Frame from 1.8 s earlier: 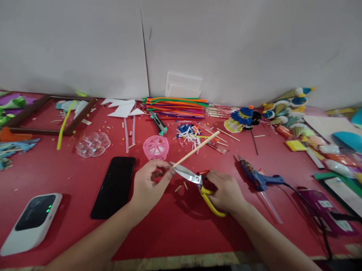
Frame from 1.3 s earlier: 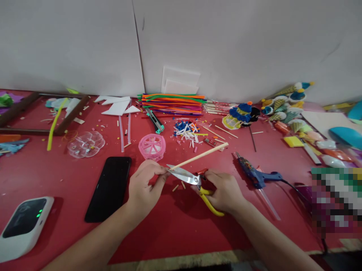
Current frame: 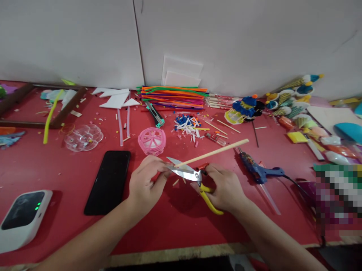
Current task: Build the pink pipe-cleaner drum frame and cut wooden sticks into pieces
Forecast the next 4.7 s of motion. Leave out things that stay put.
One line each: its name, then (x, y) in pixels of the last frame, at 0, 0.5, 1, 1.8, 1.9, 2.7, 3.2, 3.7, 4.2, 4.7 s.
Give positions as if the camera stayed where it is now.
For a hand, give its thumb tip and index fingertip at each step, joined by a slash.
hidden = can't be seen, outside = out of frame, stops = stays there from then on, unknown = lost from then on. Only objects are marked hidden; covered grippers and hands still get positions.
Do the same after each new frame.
scissors with yellow and red handles: (200, 178) (202, 184) (209, 166) (204, 168) stops
long wooden stick: (209, 154) (223, 159) (165, 125) (201, 161) (201, 160) (188, 174) (190, 177) (192, 173) (176, 160) (159, 177)
left hand: (167, 169)/(168, 174) (170, 174)/(176, 180) (164, 157)/(165, 161) (174, 170)/(175, 172) (174, 170)/(175, 171) (176, 177)/(178, 177) (177, 179)/(173, 182) (191, 181)/(189, 161) (172, 167)/(175, 164) (174, 179)/(176, 175)
right hand: (194, 183)/(202, 179) (205, 186)/(208, 187) (201, 172)/(213, 175) (209, 178)/(199, 177) (212, 179)/(200, 179) (191, 176)/(189, 176) (186, 178)/(192, 179) (200, 180)/(191, 174) (197, 180)/(191, 170) (192, 176)/(190, 179)

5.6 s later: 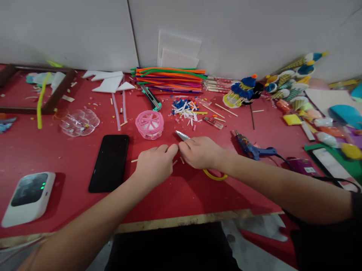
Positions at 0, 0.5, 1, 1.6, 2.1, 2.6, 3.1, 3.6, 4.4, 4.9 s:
long wooden stick: (153, 156) (150, 155) (150, 154) (164, 146) (164, 156) (173, 169) (183, 179) (186, 185) (196, 145) (202, 135)
short wooden stick piece: hidden hidden hidden (182, 145) (178, 154) (178, 154) hidden hidden hidden hidden
left hand: (165, 157)/(169, 155) (162, 155)/(167, 153) (161, 152)/(164, 152) (165, 145)/(173, 149) (162, 137)/(167, 136) (176, 148)/(177, 144) (186, 160)/(184, 156) (189, 163)/(184, 161) (185, 166)/(191, 167) (188, 158)/(183, 158)
right hand: (181, 152)/(184, 153) (180, 151)/(179, 151) (176, 149)/(176, 149) (181, 147)/(178, 148) (192, 146)/(190, 146) (184, 168)/(183, 159) (182, 161)/(182, 154) (183, 165)/(177, 157) (188, 158)/(184, 157) (189, 151)/(191, 152)

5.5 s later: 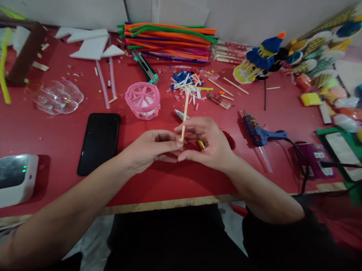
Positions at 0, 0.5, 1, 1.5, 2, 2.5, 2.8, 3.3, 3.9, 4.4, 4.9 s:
scissors with yellow and red handles: (202, 130) (202, 130) (202, 130) (202, 130) (202, 130) (202, 130) (202, 130) (202, 130) (207, 139) (226, 141) (225, 149)
long wooden stick: (185, 118) (179, 120) (183, 114) (184, 116) (186, 116) (186, 117) (183, 119) (169, 105) (169, 98) (177, 104) (185, 110)
short wooden stick piece: (180, 141) (178, 147) hidden hidden hidden hidden hidden hidden (166, 129) (167, 132) (173, 139)
left hand: (186, 149)/(182, 146) (183, 147)/(181, 148) (185, 148)/(179, 149) (186, 152)/(181, 147) (188, 152)/(182, 151) (188, 153)/(173, 138) (185, 156)/(170, 138) (178, 137)/(153, 128) (173, 133)/(149, 126) (174, 137)/(152, 130) (178, 145)/(159, 133)
right hand: (178, 159)/(180, 130) (179, 162)/(169, 134) (180, 154)/(169, 139) (179, 153)/(170, 145) (179, 153)/(172, 146) (179, 151)/(174, 147) (178, 153)/(174, 149) (186, 143)/(188, 119) (224, 150)/(222, 144) (221, 153)/(234, 145) (220, 162)/(235, 152)

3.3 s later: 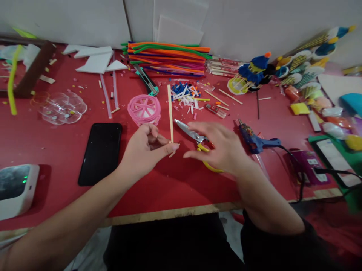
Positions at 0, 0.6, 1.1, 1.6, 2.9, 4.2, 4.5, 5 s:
scissors with yellow and red handles: (202, 140) (206, 147) (224, 150) (223, 158) (224, 175) (220, 161) (215, 158) (218, 160)
long wooden stick: (170, 117) (170, 111) (178, 116) (186, 122) (183, 135) (196, 115) (193, 111) (201, 113)
short wooden stick piece: hidden (168, 139) (170, 141) (175, 148) (175, 161) hidden hidden hidden
left hand: (179, 146)/(156, 138) (174, 143)/(152, 137) (175, 146)/(154, 140) (179, 154)/(161, 143) (184, 169)/(164, 154) (167, 146)/(171, 143) (179, 147)/(175, 138) (180, 151)/(176, 147)
right hand: (186, 152)/(188, 129) (223, 158)/(221, 152) (220, 162)/(233, 154) (220, 170)/(233, 160) (215, 186)/(229, 181) (210, 166)/(233, 174) (212, 162)/(225, 164) (215, 164)/(226, 163)

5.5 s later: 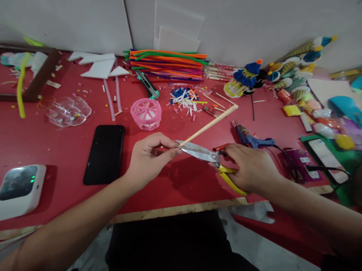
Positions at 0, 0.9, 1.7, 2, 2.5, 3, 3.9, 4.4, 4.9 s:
scissors with yellow and red handles: (218, 160) (215, 158) (206, 151) (198, 149) (200, 149) (202, 151) (197, 148) (197, 149) (198, 151)
long wooden stick: (208, 126) (207, 127) (193, 113) (196, 109) (203, 116) (206, 118) (197, 119) (199, 123) (199, 125)
left hand: (182, 151)/(175, 151) (179, 149)/(178, 151) (174, 143)/(172, 147) (167, 138)/(168, 140) (169, 141)/(170, 145) (170, 142)/(173, 145) (170, 140)/(170, 140) (168, 141)/(171, 142) (170, 143)/(171, 146)
right hand: (215, 165)/(222, 157) (209, 163)/(217, 158) (206, 155)/(209, 151) (194, 154)/(200, 149) (196, 155)/(202, 150) (199, 155)/(204, 153) (196, 151)/(199, 149) (197, 153)/(200, 149) (198, 154)/(201, 153)

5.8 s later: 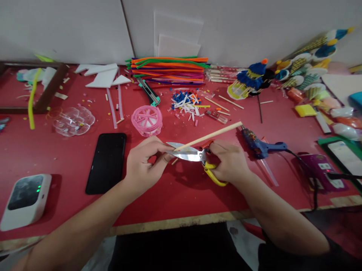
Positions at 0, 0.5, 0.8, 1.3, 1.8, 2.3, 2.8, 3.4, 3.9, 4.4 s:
long wooden stick: (207, 137) (204, 128) (205, 130) (203, 131) (203, 132) (206, 132) (199, 129) (198, 132) (207, 140) (204, 135)
left hand: (171, 153)/(176, 156) (172, 152)/(171, 157) (173, 154)/(173, 158) (172, 152)/(176, 153) (170, 152)/(174, 154) (171, 152)/(175, 155) (171, 149)/(170, 149) (169, 150)/(170, 153) (172, 153)/(175, 155) (172, 153)/(175, 156)

